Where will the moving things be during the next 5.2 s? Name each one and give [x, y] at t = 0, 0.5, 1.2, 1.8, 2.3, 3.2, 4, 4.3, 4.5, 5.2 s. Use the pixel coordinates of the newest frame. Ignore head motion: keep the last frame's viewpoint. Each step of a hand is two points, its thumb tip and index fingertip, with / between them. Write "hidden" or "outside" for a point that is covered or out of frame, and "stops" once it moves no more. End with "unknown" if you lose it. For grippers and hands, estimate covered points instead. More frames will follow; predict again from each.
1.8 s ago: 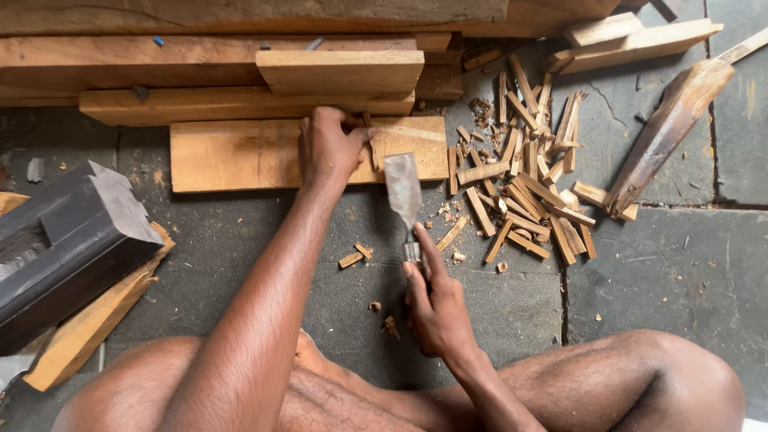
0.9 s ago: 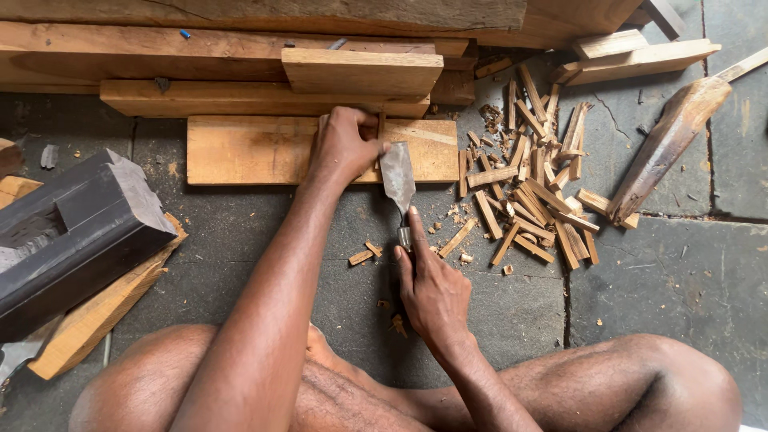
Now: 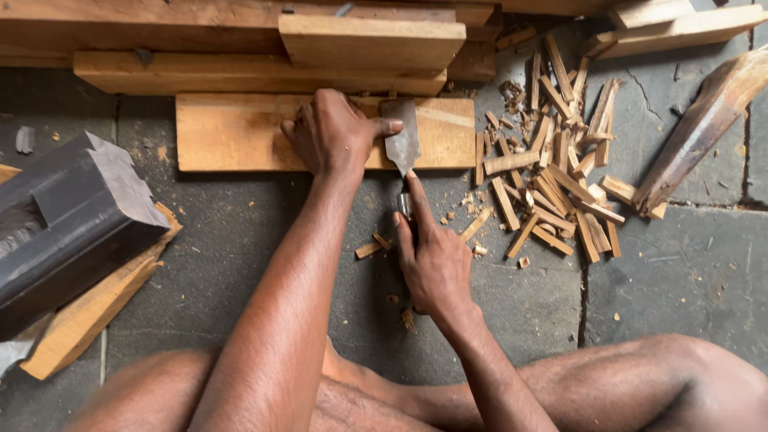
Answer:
wide chisel with wooden handle: [406, 202] [455, 209] [430, 230] [424, 222] [412, 201] [459, 237] [433, 235] [425, 226] [425, 219] [416, 193]
small thin wooden peg: [392, 96] [392, 96] [392, 121] [393, 100] [393, 100] [389, 105] [399, 111] [399, 111] [399, 111] [394, 105]
left hand: [395, 125]/[353, 124] [385, 123]/[366, 117] [382, 122]/[379, 124] [407, 148]/[343, 91] [401, 128]/[346, 109] [388, 114]/[380, 112] [386, 106]/[378, 121] [408, 146]/[375, 120] [404, 140]/[376, 133] [404, 103]/[371, 110]
right hand: [395, 217]/[414, 170] [438, 225]/[469, 187] [415, 261]/[443, 212] [413, 251]/[436, 199] [406, 235]/[429, 183] [440, 263]/[471, 211] [418, 261]/[438, 213] [412, 251]/[433, 204] [414, 245]/[433, 199] [406, 206]/[428, 168]

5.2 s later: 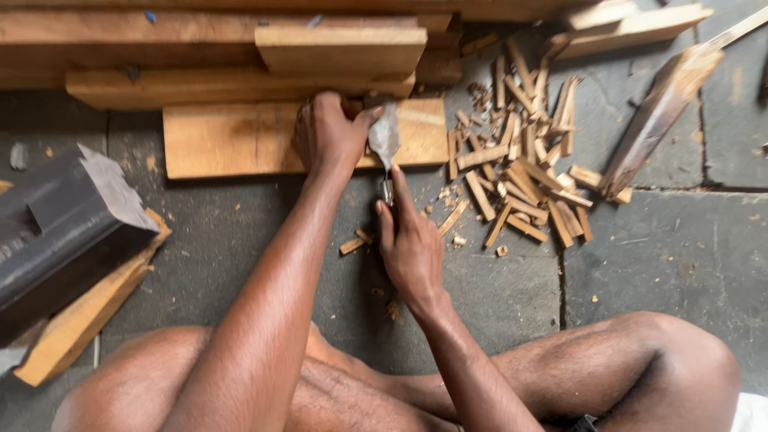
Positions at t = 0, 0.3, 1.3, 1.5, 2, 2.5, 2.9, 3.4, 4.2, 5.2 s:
wide chisel with wooden handle: [389, 192] [432, 205] [415, 226] [415, 226] [415, 226] [415, 226] [415, 226] [425, 221] [492, 170] [480, 214]
small thin wooden peg: [368, 107] [366, 105] [334, 161] [355, 151] hidden hidden hidden hidden hidden hidden
small thin wooden stick: hidden hidden [465, 191] [464, 198] [437, 205] [448, 209] [399, 147] [345, 130] [367, 138] [364, 136]
left hand: [378, 105]/[347, 114] [376, 118]/[350, 107] [347, 181]/[343, 155] [373, 164]/[366, 157] [440, 207]/[431, 165] [428, 221]/[429, 196] [395, 141]/[391, 119] [346, 134]/[333, 123] [367, 139]/[371, 118] [359, 149]/[336, 127]
right hand: [385, 205]/[404, 168] [421, 230]/[444, 189] [468, 207]/[473, 190] [473, 210]/[466, 193] [453, 219]/[440, 205] [460, 217]/[461, 191] [421, 242]/[443, 192] [423, 260]/[436, 210] [475, 196]/[494, 160] [499, 261]/[489, 209]

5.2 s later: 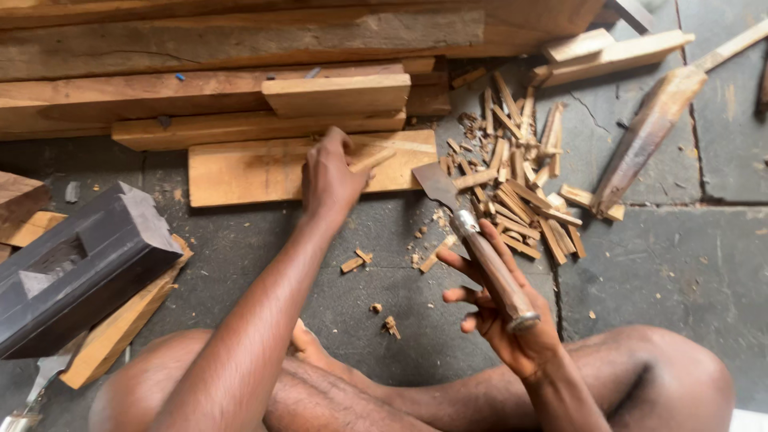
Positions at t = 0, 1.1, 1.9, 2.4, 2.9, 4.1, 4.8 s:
wide chisel with wooden handle: [467, 226] [427, 256] [444, 261] [408, 255] [401, 259] [391, 230] [463, 252]
left hand: [369, 173]/[348, 154] [371, 152]/[356, 139] [375, 148]/[366, 138] [375, 148]/[369, 140] [376, 147]/[368, 141] [353, 206]/[313, 153] [369, 167]/[371, 163]
right hand: [495, 271]/[485, 222] [425, 299]/[446, 246] [434, 315]/[452, 261] [414, 302]/[427, 243] [403, 297]/[423, 250] [389, 259]/[414, 211] [454, 286]/[483, 239]

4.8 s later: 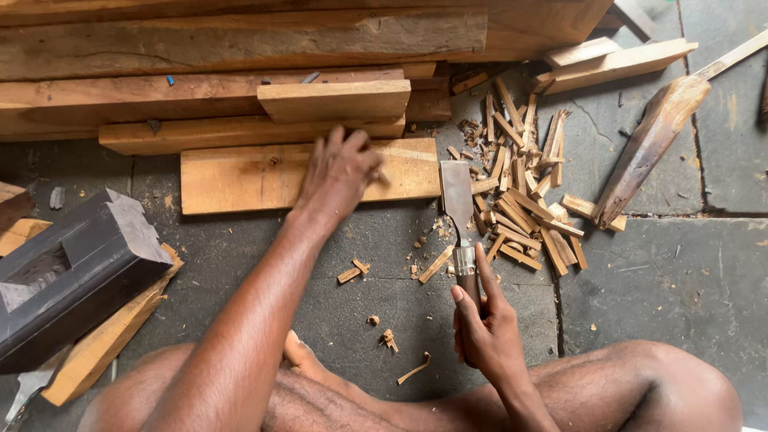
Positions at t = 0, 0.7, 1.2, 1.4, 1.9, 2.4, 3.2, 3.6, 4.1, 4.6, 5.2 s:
wide chisel with wooden handle: [464, 259] [405, 266] [391, 255] [393, 250] [376, 220] [422, 244] [398, 265] [395, 255] [396, 225] [408, 272] [402, 267]
small thin wooden stick: [378, 175] [364, 152] [370, 143] [368, 143] [368, 149] [367, 156] [368, 147] [371, 144] [369, 147] stops
left hand: [368, 171]/[370, 167] [375, 152]/[346, 145] [387, 151]/[352, 145] [385, 188]/[321, 134] [374, 142]/[328, 144] [368, 158]/[355, 165] [378, 150]/[360, 152] [395, 186]/[319, 124] [377, 138]/[327, 138] [373, 149]/[320, 136] [397, 213]/[327, 141]
right hand: [455, 294]/[483, 245] [398, 301]/[417, 255] [386, 286]/[407, 242] [390, 279]/[408, 233] [367, 240]/[393, 192] [413, 276]/[440, 228] [393, 295]/[410, 248] [390, 278]/[408, 231] [392, 254]/[413, 208] [404, 303]/[423, 254] [398, 293]/[417, 245]

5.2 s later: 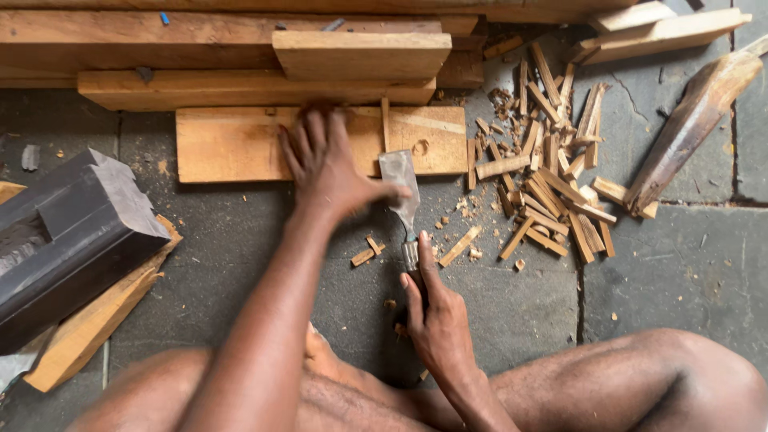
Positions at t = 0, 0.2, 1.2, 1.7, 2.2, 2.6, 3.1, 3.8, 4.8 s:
wide chisel with wooden handle: [410, 254] [406, 240] [426, 237] [409, 252] [411, 246] [402, 225] [390, 194] [473, 243] [408, 250]
left hand: [405, 196]/[332, 113] [407, 187]/[320, 112] [365, 122]/[347, 129] [384, 119]/[355, 113] [411, 177]/[340, 113] [407, 153]/[360, 154] [377, 117]/[331, 98] [371, 125]/[363, 122] [383, 133]/[339, 125]
right hand: [405, 280]/[428, 231] [403, 269]/[426, 221] [422, 263]/[446, 216] [405, 280]/[425, 230] [406, 267]/[426, 218] [397, 246]/[417, 200] [381, 209]/[404, 166] [466, 267]/[487, 224] [402, 273]/[415, 226]

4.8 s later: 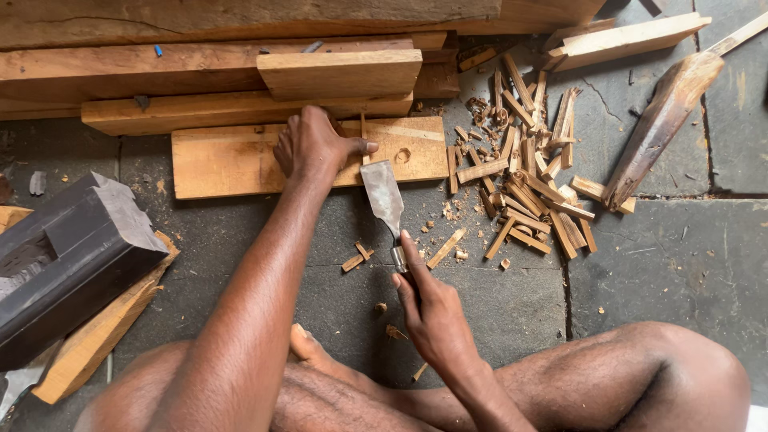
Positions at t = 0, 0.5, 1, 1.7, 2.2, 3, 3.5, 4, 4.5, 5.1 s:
wide chisel with wooden handle: [400, 257] [392, 247] [385, 224] [443, 252] [440, 251] [395, 255] [379, 209] [421, 259] [398, 258] [382, 203]
left hand: [374, 147]/[332, 141] [392, 176]/[344, 156] [386, 152]/[349, 152] [383, 140]/[349, 121] [367, 144]/[361, 147] [389, 183]/[343, 137] [384, 149]/[321, 119] [368, 143]/[361, 142] [376, 148]/[349, 148] [384, 158]/[346, 147]
right hand: [394, 280]/[406, 234] [387, 269]/[403, 224] [378, 240]/[393, 198] [436, 268]/[452, 226] [434, 272]/[448, 228] [389, 275]/[401, 230] [370, 216]/[388, 172] [414, 277]/[429, 237] [395, 278]/[406, 230] [374, 215]/[394, 171]

